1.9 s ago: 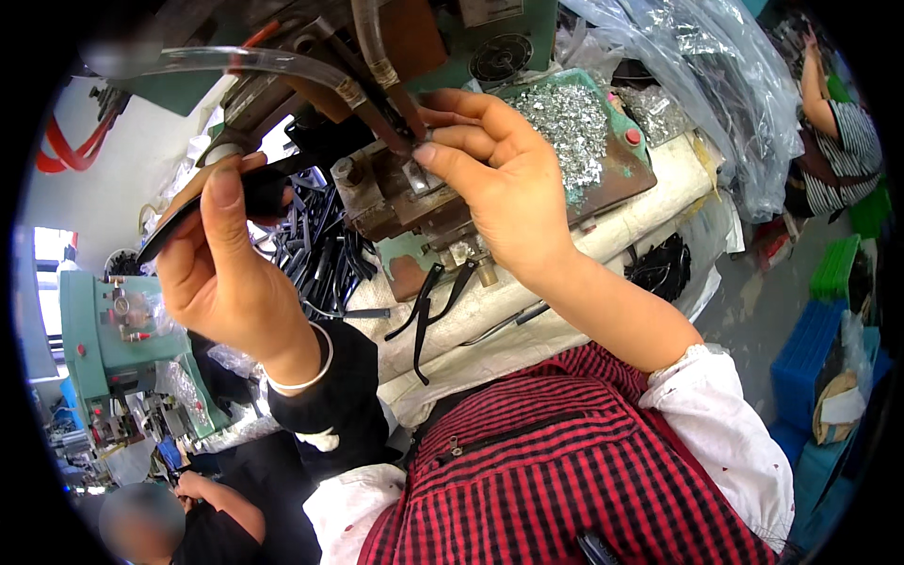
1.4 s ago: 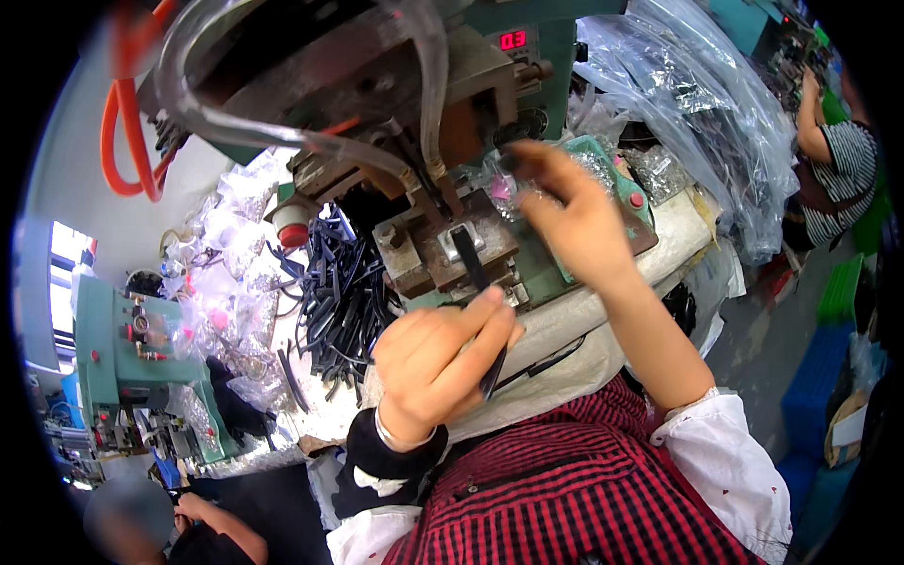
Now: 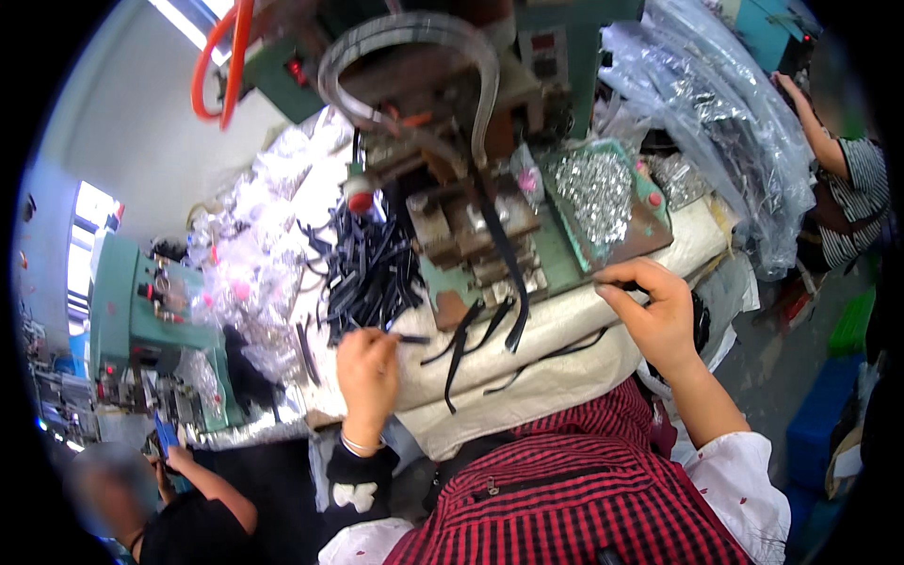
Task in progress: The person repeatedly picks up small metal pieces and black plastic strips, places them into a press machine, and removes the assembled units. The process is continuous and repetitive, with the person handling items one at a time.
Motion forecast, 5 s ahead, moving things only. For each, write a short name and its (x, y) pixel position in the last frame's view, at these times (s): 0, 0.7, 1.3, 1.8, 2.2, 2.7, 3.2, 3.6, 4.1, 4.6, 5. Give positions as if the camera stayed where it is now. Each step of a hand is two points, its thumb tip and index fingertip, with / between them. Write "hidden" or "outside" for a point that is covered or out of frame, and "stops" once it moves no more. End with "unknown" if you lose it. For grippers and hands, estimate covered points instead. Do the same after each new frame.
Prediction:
black plastic strip: hidden (288, 219) (515, 268) (512, 262) (512, 262) (512, 262) (512, 262) hidden hidden hidden hidden
black plastic strip: hidden hidden hidden hidden hidden hidden (434, 279) (510, 250) (522, 271) stops
left hand: (385, 349)/(388, 338) (329, 208)/(353, 197) (507, 244)/(533, 257) (465, 329)/(473, 323) (351, 261)/(348, 259) (350, 270)/(340, 270) (428, 299)/(417, 292) (522, 278)/(524, 270) (384, 319)/(377, 311) (358, 259)/(352, 257) (373, 270)/(374, 256)
right hand: (602, 289)/(601, 275) (497, 221)/(503, 165) (602, 198)/(611, 192) (603, 188)/(598, 176) (582, 188)/(573, 178) (529, 193)/(523, 176) (498, 223)/(498, 157) (602, 198)/(607, 190) (588, 182)/(591, 173) (631, 187)/(630, 179) (512, 195)/(513, 163)

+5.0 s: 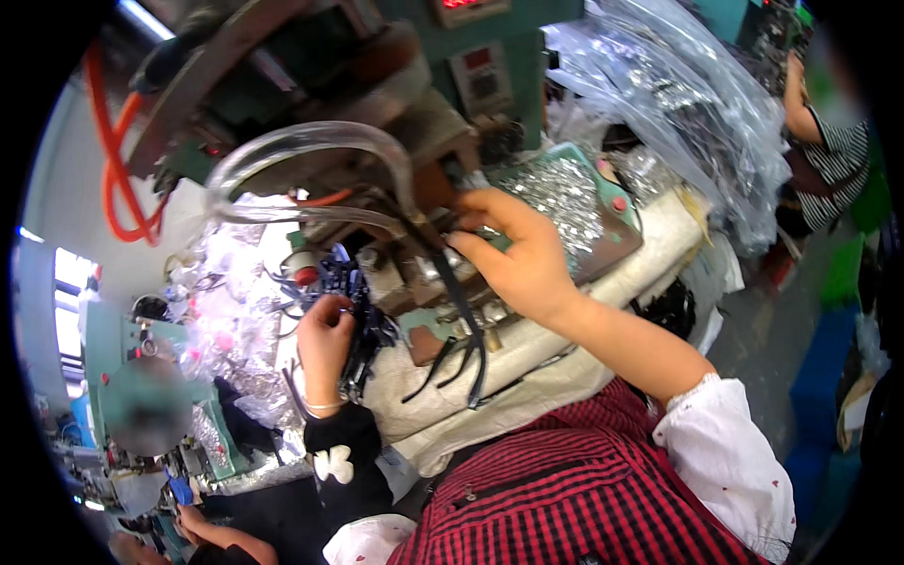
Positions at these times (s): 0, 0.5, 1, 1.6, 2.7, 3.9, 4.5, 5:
black plastic strip: hidden (316, 386) (462, 309) (468, 320) (468, 320) hidden hidden hidden
black plastic strip: hidden hidden hidden hidden (279, 375) (464, 345) (466, 310) (466, 310)
left hand: (344, 314)/(343, 300) (332, 350)/(323, 340) (483, 337)/(488, 324) (313, 340)/(310, 330) (298, 330)/(304, 312) (448, 343)/(450, 322) (304, 335)/(299, 325) (338, 305)/(338, 306)
right hand: (461, 238)/(458, 204) (471, 267)/(462, 221) (567, 194)/(575, 189) (564, 207)/(565, 202) (447, 243)/(443, 206) (638, 329)/(637, 327) (660, 306)/(661, 304) (476, 238)/(470, 217)

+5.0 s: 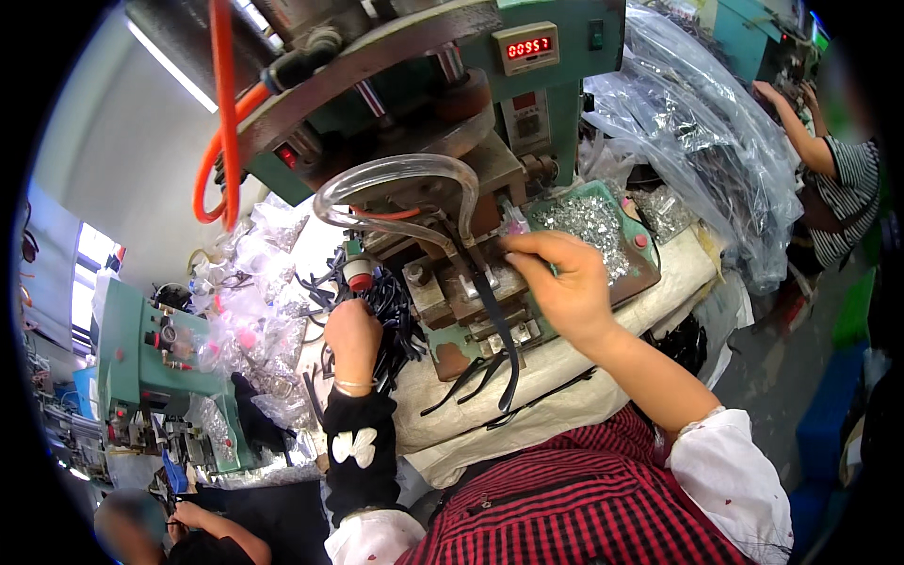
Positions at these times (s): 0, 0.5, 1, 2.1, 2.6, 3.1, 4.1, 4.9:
black plastic strip: hidden (327, 319) (491, 321) (501, 331) (501, 331) (501, 331) hidden hidden
black plastic strip: hidden hidden hidden hidden hidden (311, 320) (345, 351) (494, 325)
small metal piece: hidden hidden hidden hidden (563, 256) (475, 275) (472, 282) hidden
left hand: (368, 314)/(367, 315) (343, 316)/(342, 306) (505, 307)/(505, 305) (475, 416)/(457, 409) (394, 329)/(393, 321) (332, 319)/(332, 303) (390, 315)/(382, 311) (504, 358)/(507, 347)
right hand: (513, 260)/(509, 241) (496, 303)/(491, 245) (598, 224)/(604, 219) (587, 233)/(585, 224) (570, 266)/(564, 247) (477, 275)/(487, 228) (532, 308)/(522, 257) (571, 235)/(567, 221)

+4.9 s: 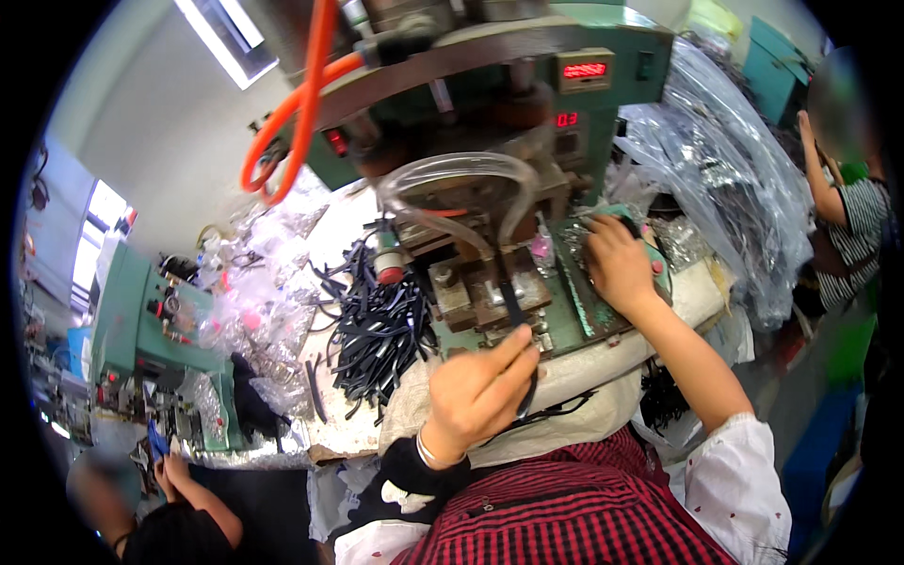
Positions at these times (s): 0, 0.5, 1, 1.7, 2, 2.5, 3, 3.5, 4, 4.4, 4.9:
black plastic strip: hidden hidden hidden (505, 342) (523, 341) (525, 338) (525, 338) (525, 338) hidden hidden hidden
black plastic strip: hidden hidden hidden hidden hidden hidden hidden (366, 318) (335, 291) (524, 341) (531, 332)
left hand: (523, 366)/(529, 355) (365, 331)/(367, 325) (382, 307)/(372, 302) (515, 367)/(512, 360) (539, 353)/(541, 346) (395, 371)/(394, 361) (393, 330)/(384, 326) (368, 315)/(372, 309) (361, 273)/(363, 266) (540, 339)/(539, 335) (516, 360)/(520, 342)
right hand: (595, 255)/(593, 241) (601, 248)/(599, 237) (583, 283)/(582, 264) (543, 289)/(538, 251) (605, 269)/(610, 260) (606, 256)/(605, 252) (624, 268)/(626, 266) (547, 261)/(547, 244) (516, 290)/(526, 244) (618, 274)/(625, 264) (607, 266)/(614, 257)

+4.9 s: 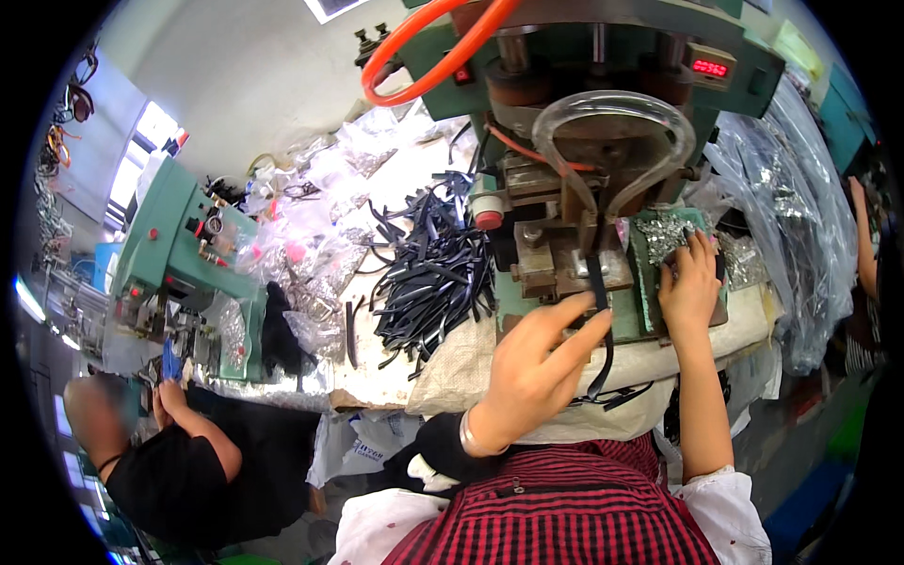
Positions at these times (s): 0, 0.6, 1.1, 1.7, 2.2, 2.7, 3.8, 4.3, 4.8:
black plastic strip: hidden hidden (432, 239) (619, 311) (633, 310) (633, 306) (633, 306) hidden hidden
black plastic strip: hidden hidden hidden hidden hidden hidden (435, 228) (594, 320) (600, 316)
left hand: (583, 339)/(595, 322) (459, 291)/(481, 280) (427, 255)/(429, 243) (572, 349)/(576, 341) (610, 338)/(617, 332) (452, 291)/(451, 281) (455, 226)/(464, 222) (602, 332)/(609, 325) (589, 362)/(602, 340)
right hand: (671, 265)/(680, 258) (693, 271)/(694, 260) (612, 251)/(620, 222) (671, 279)/(676, 243) (676, 261)/(684, 262) (684, 265)/(690, 261) (591, 259)/(608, 219) (679, 281)/(686, 272) (685, 257)/(687, 258)

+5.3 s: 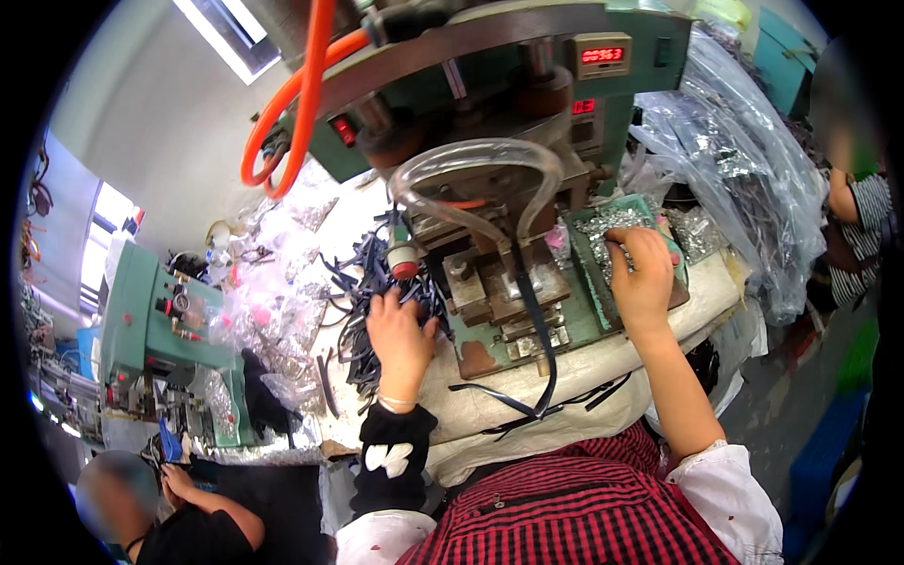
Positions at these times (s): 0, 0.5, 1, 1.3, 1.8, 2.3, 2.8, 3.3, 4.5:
black plastic strip: hidden (380, 312) (359, 267) (505, 349) (545, 334) (551, 333) (551, 333) (551, 333) hidden
small metal piece: hidden hidden hidden hidden hidden hidden (636, 271) (515, 274) hidden
left hand: (427, 319)/(416, 308) (377, 300)/(378, 289) (373, 274)/(377, 259) (506, 342)/(515, 340) (543, 338)/(555, 335) (368, 315)/(364, 298) (386, 308)/(389, 305) (349, 302)/(358, 298) (480, 360)/(486, 357)
right hand: (619, 245)/(618, 236) (593, 255)/(591, 240) (524, 274)/(542, 226) (609, 283)/(613, 257) (613, 262)/(625, 254) (626, 245)/(626, 241) (637, 274)/(638, 261) (528, 268)/(539, 222) (640, 246)/(639, 240)

